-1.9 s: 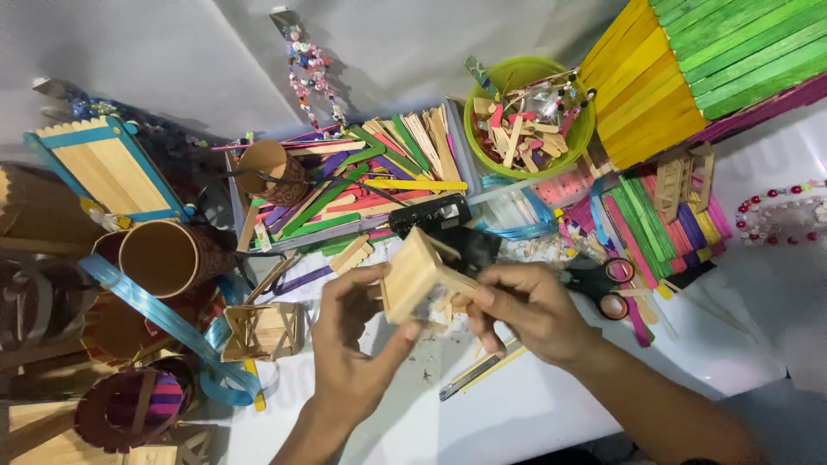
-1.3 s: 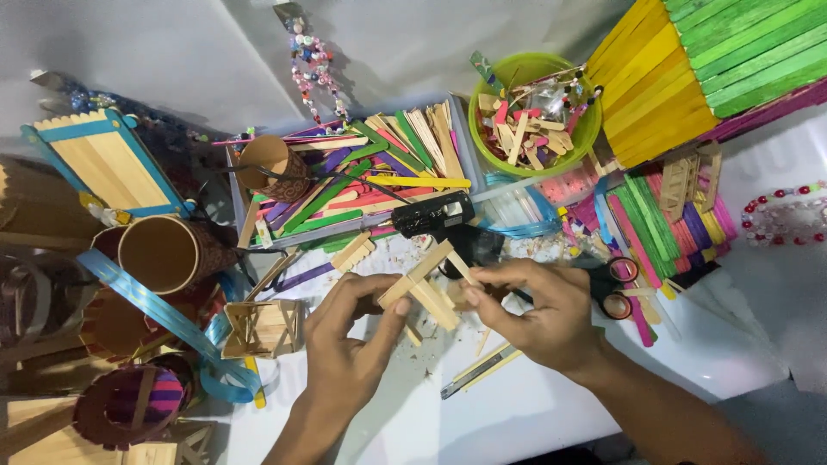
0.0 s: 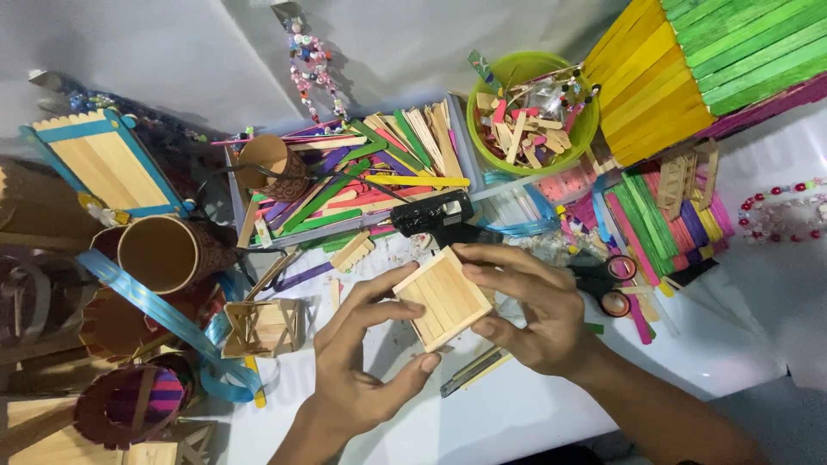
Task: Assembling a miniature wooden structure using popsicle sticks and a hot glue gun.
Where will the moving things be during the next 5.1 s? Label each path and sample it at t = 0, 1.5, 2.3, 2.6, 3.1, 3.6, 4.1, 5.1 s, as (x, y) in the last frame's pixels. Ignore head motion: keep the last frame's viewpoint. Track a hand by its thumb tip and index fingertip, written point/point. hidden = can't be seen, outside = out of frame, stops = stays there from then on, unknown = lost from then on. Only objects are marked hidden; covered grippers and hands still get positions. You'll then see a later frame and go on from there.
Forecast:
miniature popsicle-stick table: (442, 300) (407, 322) (414, 340) (408, 327) (411, 353) (442, 366) (448, 373) (355, 335)
black hot glue gun: (435, 216) (435, 216) (435, 216) (435, 216) (435, 216) (435, 216) (435, 216) (457, 237)
black sandpaper piece: (482, 238) (482, 238) (482, 238) (482, 238) (496, 258) (513, 264) (524, 257) (486, 294)
left hand: (432, 352)/(415, 310) (438, 347)/(392, 269) (403, 377)/(409, 381) (390, 345)/(444, 362) (440, 345)/(425, 318) (478, 325)/(457, 262) (491, 322)/(457, 254) (350, 282)/(370, 248)
right hand: (477, 322)/(471, 271) (600, 291)/(602, 278) (517, 300)/(507, 278) (506, 264)/(494, 240) (492, 251)/(493, 237) (498, 245)/(507, 249) (506, 247)/(514, 250) (465, 264)/(485, 273)

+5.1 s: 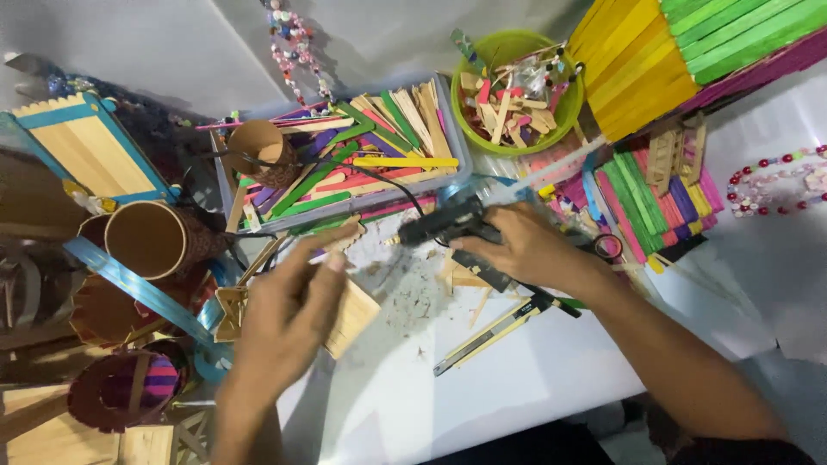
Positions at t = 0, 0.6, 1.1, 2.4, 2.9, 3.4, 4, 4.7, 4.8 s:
miniature popsicle-stick table: (346, 316) (376, 352) (382, 328) (363, 332) (345, 309) (362, 308) (380, 281) (396, 280) (403, 290)
black hot glue gun: (448, 220) (402, 208) stops
black sandpaper piece: (481, 267) (481, 267) (439, 272) (366, 295) (372, 285) (359, 279) (385, 260) (421, 258) (426, 254)
left hand: (340, 262)/(360, 230) (381, 305)/(399, 299) (368, 323)/(368, 278) (340, 301)/(334, 284) (329, 279)/(320, 270) (332, 276)/(329, 264) (339, 280)/(350, 252) (406, 319)/(368, 240) (414, 321)/(378, 251)
right hand: (457, 246)/(477, 255) (423, 243)/(433, 215) (466, 288)/(455, 265) (412, 320)/(358, 304) (418, 299)/(364, 295) (401, 291)/(352, 283) (400, 319)/(391, 254) (427, 307)/(415, 243) (430, 275)/(407, 240)

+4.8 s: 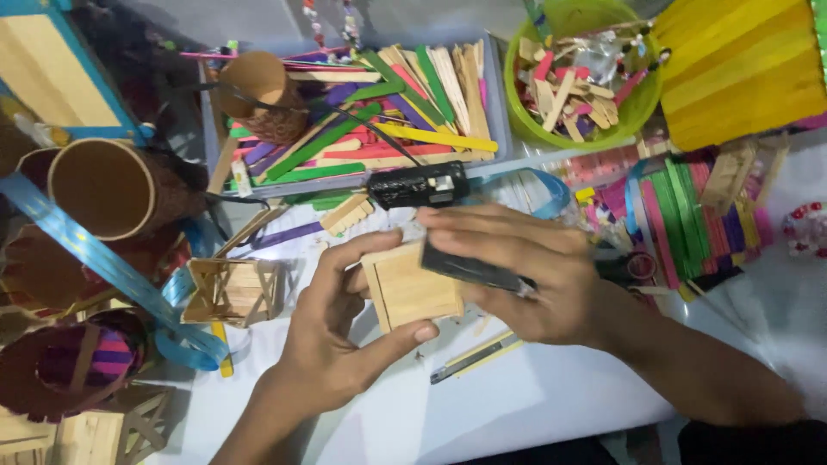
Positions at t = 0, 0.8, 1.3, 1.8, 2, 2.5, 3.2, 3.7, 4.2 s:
miniature popsicle-stick table: (412, 287) (355, 319) (375, 330) (393, 332) (436, 318) (454, 287) (444, 298) (435, 292) (434, 292)
black sandpaper piece: (472, 265) (555, 296) (563, 251) stops
left hand: (428, 332)/(393, 241) (368, 374)/(315, 282) (385, 377)/(345, 283) (396, 381)/(379, 282) (443, 381)/(415, 272) (452, 351)/(420, 245) (432, 362)/(416, 257) (435, 349)/(408, 258) (433, 335)/(407, 258)
right hand: (461, 284)/(437, 236) (553, 329)/(525, 278) (473, 270)/(487, 282) (491, 274)/(480, 266) (496, 360)/(486, 350) (495, 354)/(483, 315) (497, 336)/(487, 317) (490, 328)/(483, 314) (483, 331)/(483, 308)

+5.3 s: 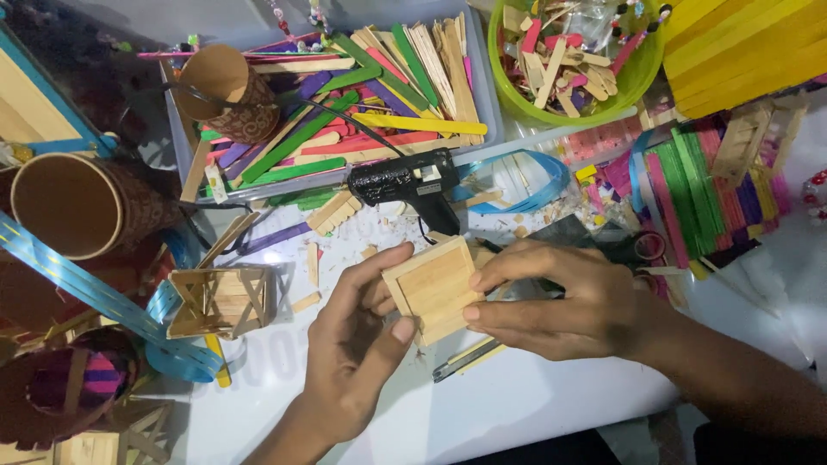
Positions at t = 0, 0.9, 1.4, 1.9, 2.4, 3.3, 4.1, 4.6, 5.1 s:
miniature popsicle-stick table: (435, 289) (445, 300) (442, 304) (429, 297) (300, 259) (332, 291) (359, 298) stops
black hot glue gun: (408, 181) (408, 181) (408, 181) (408, 181) (408, 183) (629, 179) (526, 298) stops
short plain wooden stick piece: (447, 327) (467, 340) (461, 346) (471, 344) (408, 340) stops
left hand: (407, 321)/(406, 254) (457, 379)/(430, 319) (444, 363)/(447, 339) (434, 358)/(429, 328) (308, 328)/(299, 304) (389, 342)/(311, 303) (360, 322)/(362, 287) (357, 322)/(363, 292) (347, 314)/(363, 288)
right hand: (480, 326)/(471, 311) (489, 328)/(488, 315) (486, 341)/(478, 320) (491, 326)/(483, 316) (451, 246)/(460, 193) (544, 219)/(572, 149) (474, 320)/(479, 297) (483, 298)/(493, 294) (487, 297)/(510, 289)

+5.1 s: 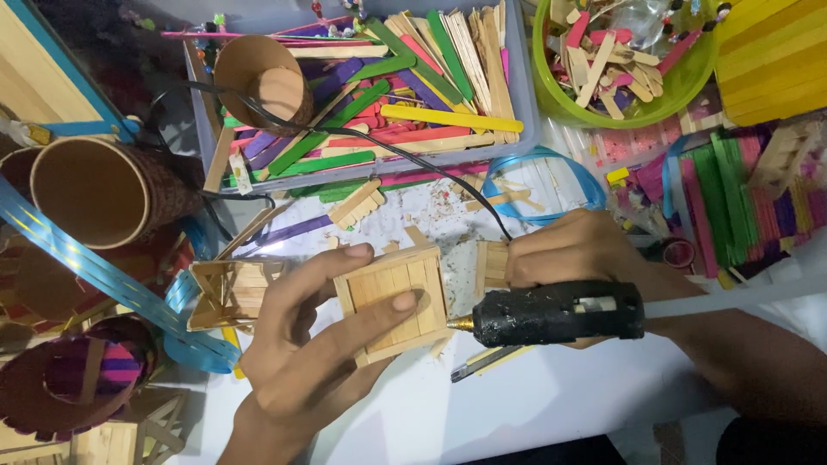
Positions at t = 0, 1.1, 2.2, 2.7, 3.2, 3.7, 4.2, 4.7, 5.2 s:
miniature popsicle-stick table: (393, 304) (398, 304) (411, 310) (414, 311) (411, 309) (405, 308) (403, 307) (397, 306) (395, 305)
black hot glue gun: (557, 313) (560, 308) (568, 287) (572, 278) (571, 278) (570, 286) (566, 296) (563, 304) (561, 313)
left hand: (379, 321)/(398, 295) (383, 325)/(401, 296) (400, 331)/(418, 298) (394, 323)/(420, 299) (386, 324)/(418, 298) (387, 327)/(408, 298) (390, 325)/(408, 298) (382, 325)/(400, 298) (378, 326)/(395, 295)
right hand: (519, 306)/(540, 297) (520, 296)/(547, 291) (516, 282)/(532, 276) (514, 273)/(540, 273) (514, 274)/(539, 274) (509, 281)/(533, 279) (517, 282)/(539, 283) (524, 293)/(538, 289) (529, 319)/(541, 294)

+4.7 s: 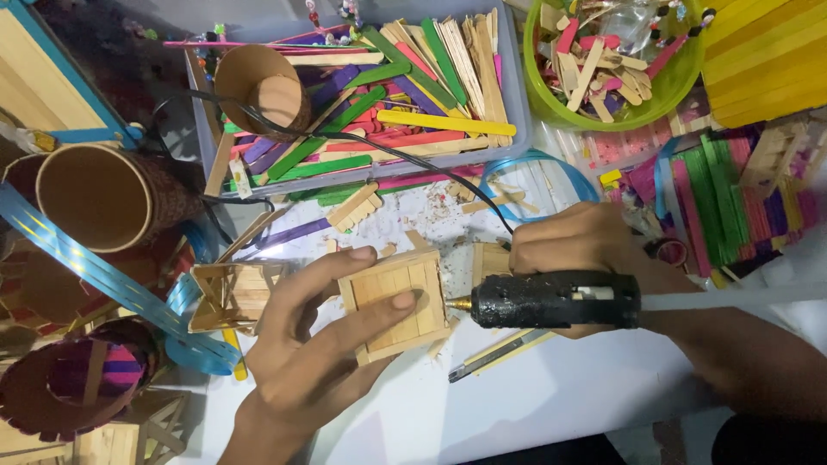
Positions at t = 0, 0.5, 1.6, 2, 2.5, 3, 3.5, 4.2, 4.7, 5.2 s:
miniature popsicle-stick table: (394, 305) (392, 304) (372, 315) (322, 322) (320, 328) (336, 339) (335, 335) (288, 349) (269, 344) (272, 342)
black hot glue gun: (554, 301) (552, 309) (612, 239) (523, 240) (456, 207) (443, 188) (442, 192) (442, 192) (432, 189) (420, 188)
short plain wooden stick piece: (437, 347) (437, 347) (437, 347) (437, 347) (437, 347) (437, 347) (437, 347) (511, 347) (463, 239) (466, 242)
left hand: (379, 324)/(396, 297) (375, 324)/(391, 294) (401, 373)/(375, 298) (306, 403)/(319, 295) (308, 405)/(319, 297) (328, 417)/(334, 309) (328, 412)/(333, 309) (292, 422)/(281, 318) (263, 416)/(254, 316) (262, 412)/(257, 318)
right hand: (519, 292)/(533, 288) (523, 317)/(536, 293) (536, 245)/(515, 234) (482, 270)/(489, 227) (448, 247)/(469, 195) (458, 225)/(482, 192) (485, 293)/(496, 293) (557, 333)/(530, 342) (487, 245)/(445, 227) (483, 252)/(453, 228)

